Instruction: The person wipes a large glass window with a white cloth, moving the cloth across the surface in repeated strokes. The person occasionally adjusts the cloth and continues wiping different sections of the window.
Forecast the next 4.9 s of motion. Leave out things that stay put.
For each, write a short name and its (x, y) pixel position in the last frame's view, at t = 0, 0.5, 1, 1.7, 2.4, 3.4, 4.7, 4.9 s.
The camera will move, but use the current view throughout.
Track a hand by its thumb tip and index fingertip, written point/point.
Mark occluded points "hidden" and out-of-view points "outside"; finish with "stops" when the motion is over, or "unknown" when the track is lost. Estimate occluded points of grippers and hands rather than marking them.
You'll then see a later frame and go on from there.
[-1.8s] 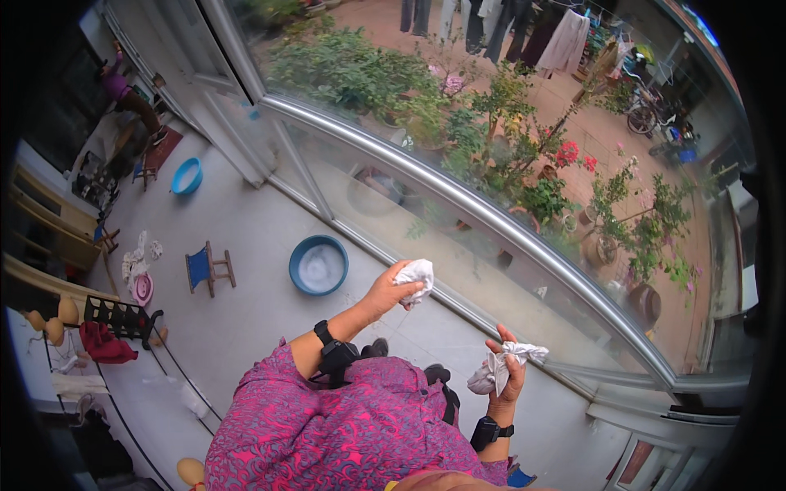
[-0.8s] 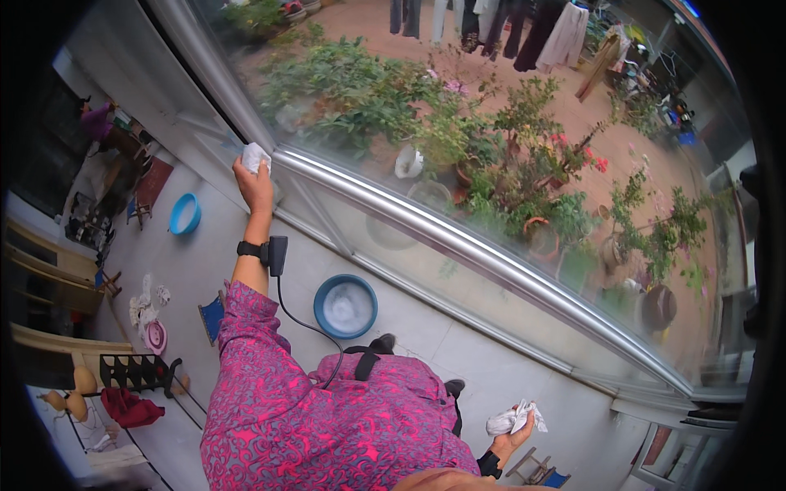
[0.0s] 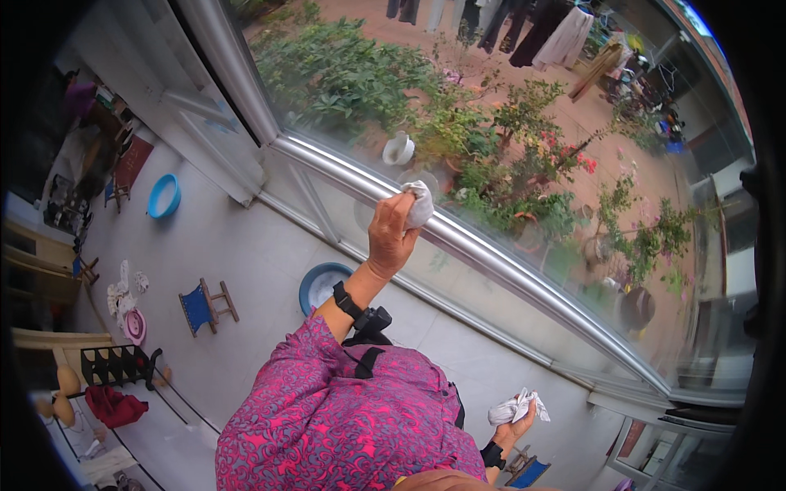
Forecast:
wadded white cloth: (419, 204) (320, 141) (280, 126) (274, 108) (302, 96) (309, 67) (251, 104) outside
crumpled white rag with loose ends: (517, 409) (507, 412) (502, 405) (499, 407) (500, 404) (499, 397) (495, 394) (493, 396)
left hand: (403, 213)/(396, 187) (336, 155)/(313, 135) (289, 133)/(267, 117) (291, 118)/(267, 99) (316, 115)/(292, 83) (310, 89)/(286, 45) (251, 108)/(244, 89) outside
right hand: (535, 401)/(534, 391) (526, 405)/(526, 396) (522, 400)/(521, 389) (520, 400)/(520, 390) (520, 397)/(519, 387) (518, 391)/(518, 380) (512, 387)/(510, 376) (511, 390)/(510, 378)

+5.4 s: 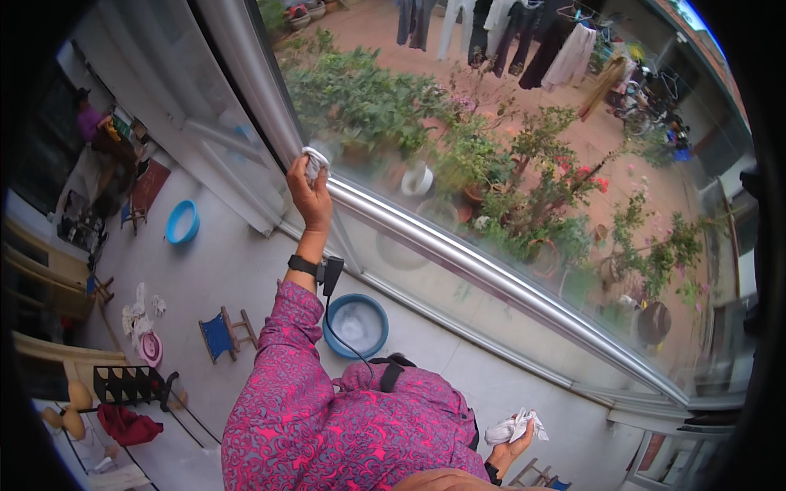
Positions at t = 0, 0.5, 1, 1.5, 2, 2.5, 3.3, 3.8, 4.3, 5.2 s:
wadded white cloth: (316, 163) (318, 180) (325, 113) (313, 104) (284, 86) (343, 134) (292, 75) (311, 167) (456, 242) (488, 251)
left hand: (326, 164)/(309, 152) (322, 183)/(314, 169) (325, 118)/(324, 96) (327, 112)/(308, 98) (292, 96)/(278, 80) (354, 141)/(342, 127) (306, 83)/(289, 70) (318, 171)/(309, 160) (464, 247)/(454, 235) (488, 255)/(486, 244)

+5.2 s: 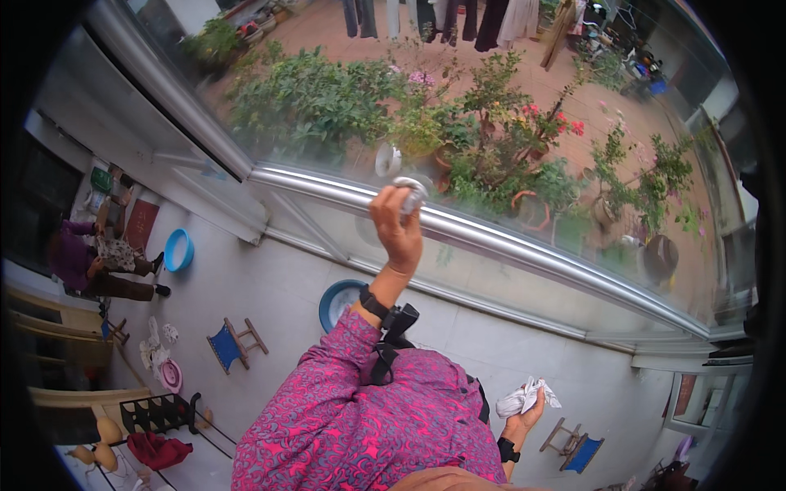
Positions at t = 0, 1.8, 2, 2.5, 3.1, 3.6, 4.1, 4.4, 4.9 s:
wadded white cloth: (411, 195) (478, 191) (238, 100) (533, 214) (494, 195) (205, 30) (304, 177) (204, 62) (293, 173)
left hand: (415, 201)/(404, 188) (468, 206)/(474, 189) (249, 92)/(228, 87) (521, 236)/(542, 229) (483, 206)/(503, 197) (208, 32)/(189, 24) (311, 178)/(299, 167) (211, 67)/(192, 62) (293, 177)/(280, 166)
right hand: (543, 389)/(542, 378) (544, 395)/(542, 384) (541, 406)/(539, 397) (542, 389)/(540, 380) stops

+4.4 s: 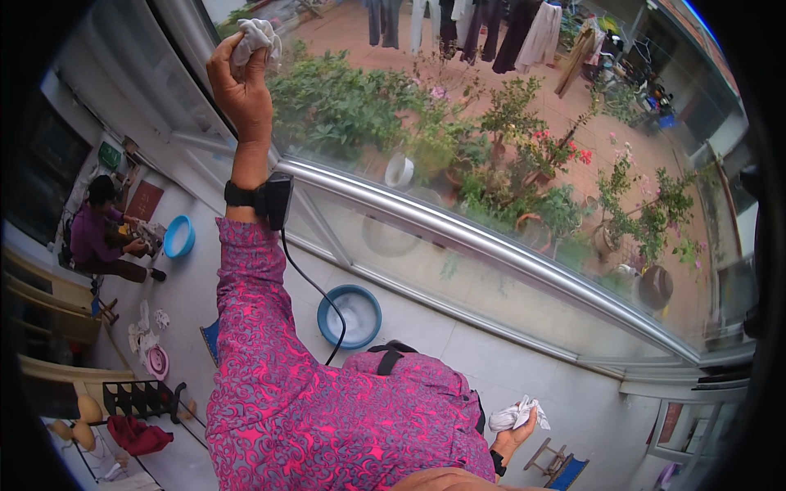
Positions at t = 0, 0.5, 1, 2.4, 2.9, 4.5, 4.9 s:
wadded white cloth: (257, 43) (320, 171) (335, 168) (370, 190) (316, 174) (447, 229) (298, 131)
left hand: (264, 49)/(245, 40) (320, 175)/(309, 162) (345, 171)/(326, 160) (365, 197)/(352, 181) (324, 175)/(300, 164) (434, 233)/(433, 216) (306, 127)/(284, 122)

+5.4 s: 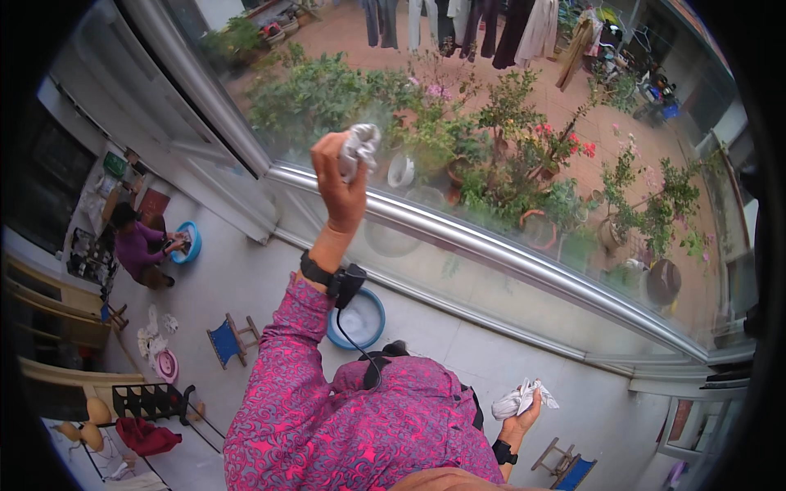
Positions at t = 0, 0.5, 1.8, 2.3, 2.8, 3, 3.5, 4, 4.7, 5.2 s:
wadded white cloth: (360, 149) (454, 169) (424, 84) (487, 118) (223, 67) (248, 121) (334, 185) (492, 258) (481, 127) (456, 61)
crumpled white rag with loose ends: (522, 399) (520, 408) (525, 402) (524, 405) (521, 421) (519, 416) (517, 407) (515, 409) (518, 420) (515, 425)
left hand: (362, 156)/(348, 136) (437, 183)/(450, 158) (406, 99)/(420, 60) (463, 130)/(495, 102) (229, 70)/(211, 57) (254, 124)/(235, 114) (344, 185)/(327, 177) (471, 258)/(487, 244) (465, 141)/(486, 118) (437, 70)/(458, 40)
right hand: (539, 390)/(537, 380) (537, 401)/(535, 391) (542, 396)/(541, 385) (541, 398)/(537, 390) (538, 415)/(535, 408) (537, 408)/(534, 402) (533, 397)/(529, 391) (532, 401)/(528, 396) (535, 414)/(532, 408) (533, 419)/(531, 410)

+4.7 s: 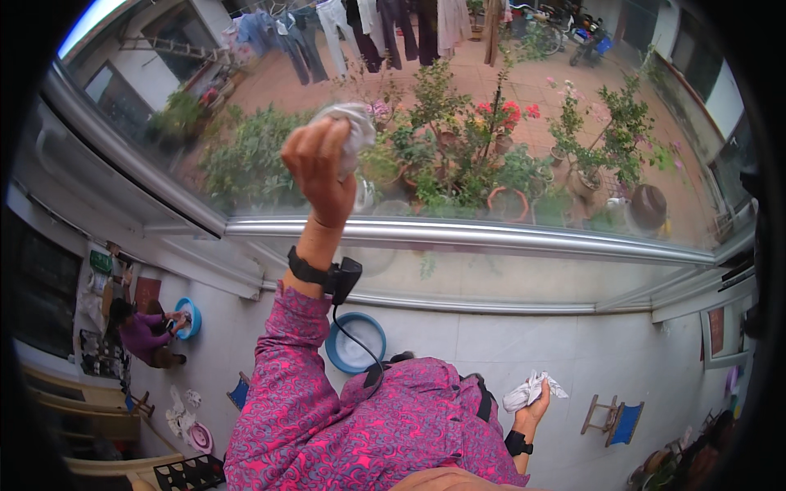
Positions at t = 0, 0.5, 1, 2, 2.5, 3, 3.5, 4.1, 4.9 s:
wadded white cloth: (349, 133) (301, 91) (368, 185) (211, 79) (311, 141) (417, 189) (328, 171) (321, 231) (593, 258)
crumpled white rag with loose ends: (532, 392) (531, 397) (529, 391) (529, 389) (533, 387) (536, 384) (535, 399) (532, 397) (558, 398)
left hand: (344, 149)/(345, 123) (295, 104)/(290, 76) (365, 196)/(361, 171) (226, 76)/(192, 67) (299, 147)/(303, 121) (415, 196)/(437, 189) (322, 176)/(315, 158) (318, 239)/(317, 226) (584, 264)/(592, 254)
right hand: (547, 379)/(543, 375) (547, 385)/(543, 377) (545, 380)/(541, 373) (546, 377)/(541, 373) (550, 375)/(544, 371) (550, 372)/(546, 365) (551, 387)/(546, 384) (546, 385)/(542, 380) (571, 384)/(566, 380)

